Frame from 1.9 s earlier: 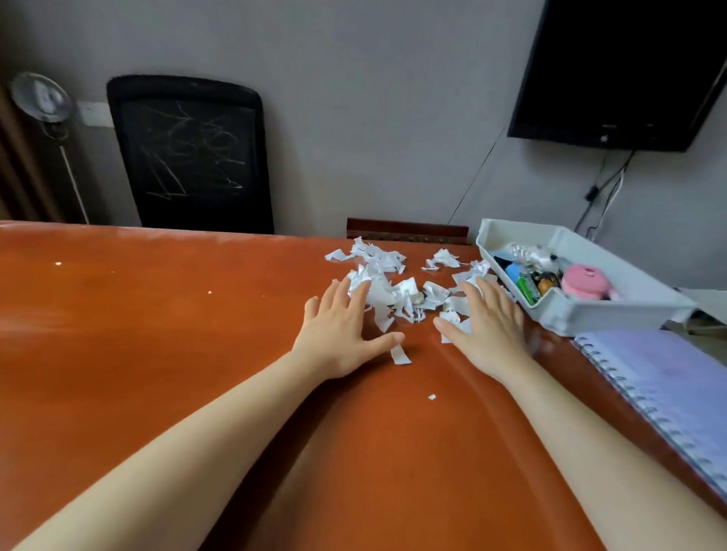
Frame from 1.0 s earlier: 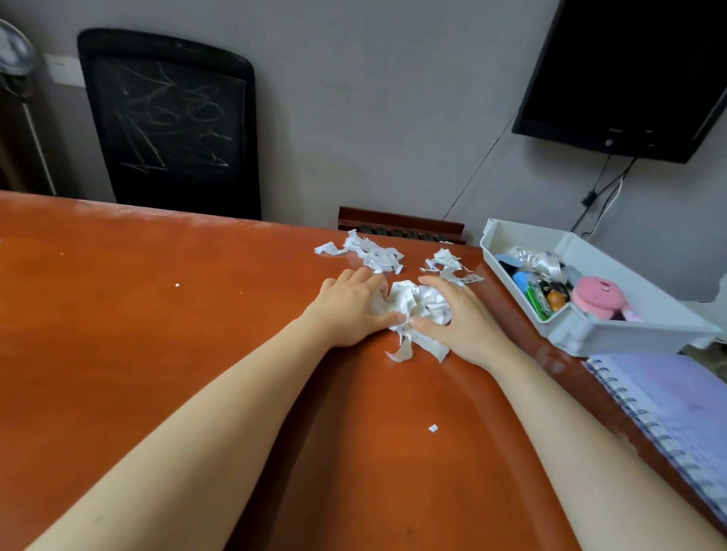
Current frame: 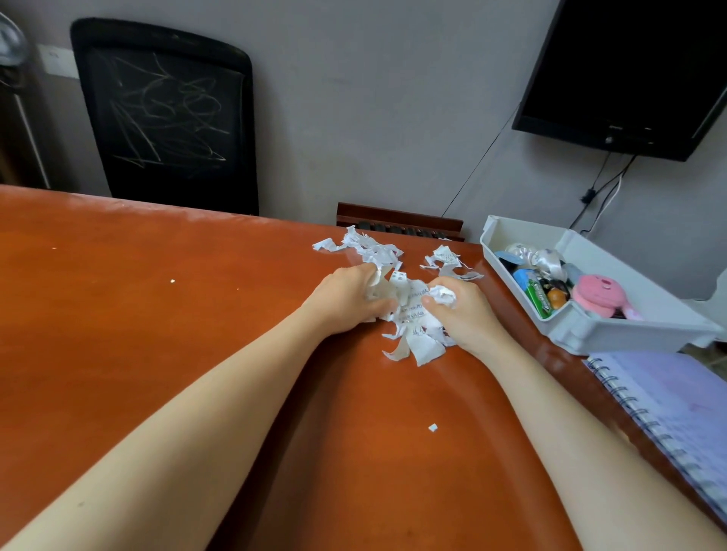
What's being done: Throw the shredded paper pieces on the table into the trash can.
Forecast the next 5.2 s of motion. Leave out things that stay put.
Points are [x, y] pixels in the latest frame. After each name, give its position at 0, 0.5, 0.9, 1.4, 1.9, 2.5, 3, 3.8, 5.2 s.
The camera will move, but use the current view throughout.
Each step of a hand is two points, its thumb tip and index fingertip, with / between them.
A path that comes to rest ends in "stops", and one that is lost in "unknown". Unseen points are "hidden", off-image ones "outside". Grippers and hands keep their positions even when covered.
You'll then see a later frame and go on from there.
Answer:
handful of white paper scraps: [384, 290] [357, 276] [324, 282] [138, 232] hidden hidden hidden hidden hidden
handful of printed white paper scraps: [429, 304] [445, 279] [444, 262] [304, 219] outside hidden hidden hidden hidden
left hand: [394, 300]/[376, 295] [362, 253]/[343, 283] [322, 250]/[318, 288] [155, 170]/[174, 233] unknown
right hand: [424, 293]/[422, 289] [453, 271]/[457, 264] [452, 251]/[452, 247] [303, 184]/[298, 188] outside unknown

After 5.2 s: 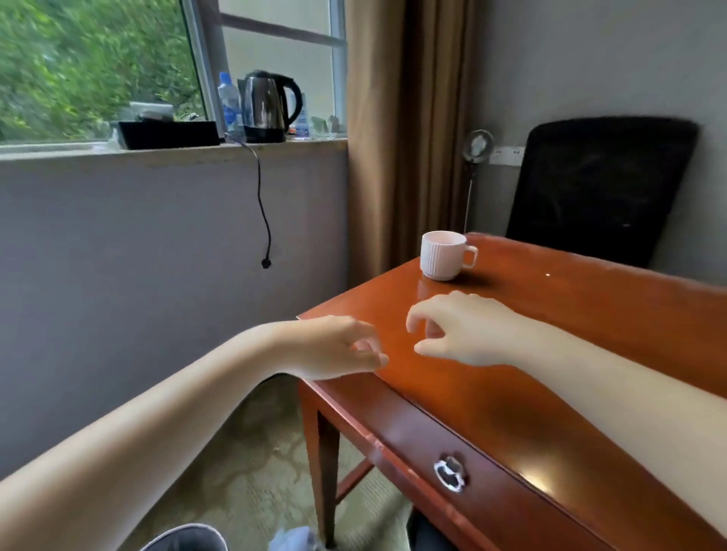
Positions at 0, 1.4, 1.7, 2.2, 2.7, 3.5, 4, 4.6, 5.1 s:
left hand: [390, 356]/[390, 355] outside outside outside outside outside outside outside outside
right hand: [408, 341]/[399, 324] outside outside outside outside outside outside outside outside

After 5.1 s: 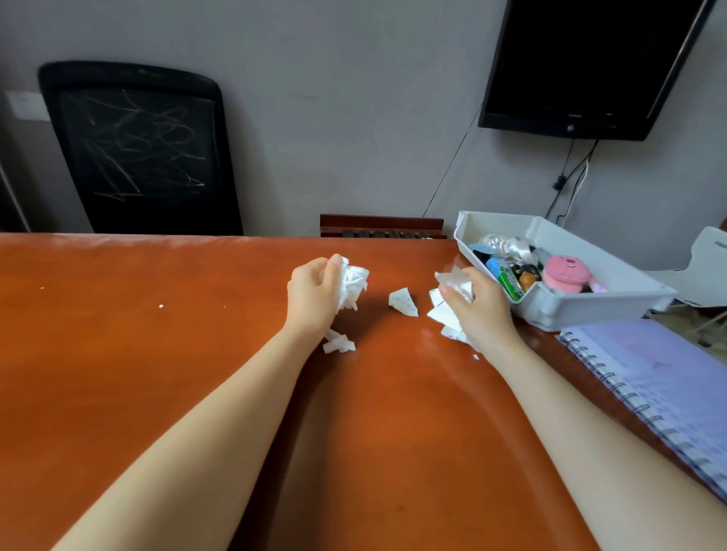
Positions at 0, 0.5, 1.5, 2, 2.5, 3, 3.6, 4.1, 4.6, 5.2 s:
handful of white paper scraps: [351, 284] [318, 292] [328, 365] [308, 337] [195, 377] outside hidden hidden hidden hidden
handful of white paper scraps: [451, 303] [436, 302] [421, 301] [444, 287] [284, 337] outside hidden hidden hidden hidden
left hand: [336, 254]/[332, 287] [303, 262]/[304, 301] [343, 334]/[326, 338] [309, 302]/[303, 325] [198, 325]/[189, 355] outside unknown
right hand: [441, 283]/[443, 280] [426, 280]/[428, 275] [411, 291]/[409, 289] [433, 269]/[427, 268] [271, 306]/[268, 303] outside unknown

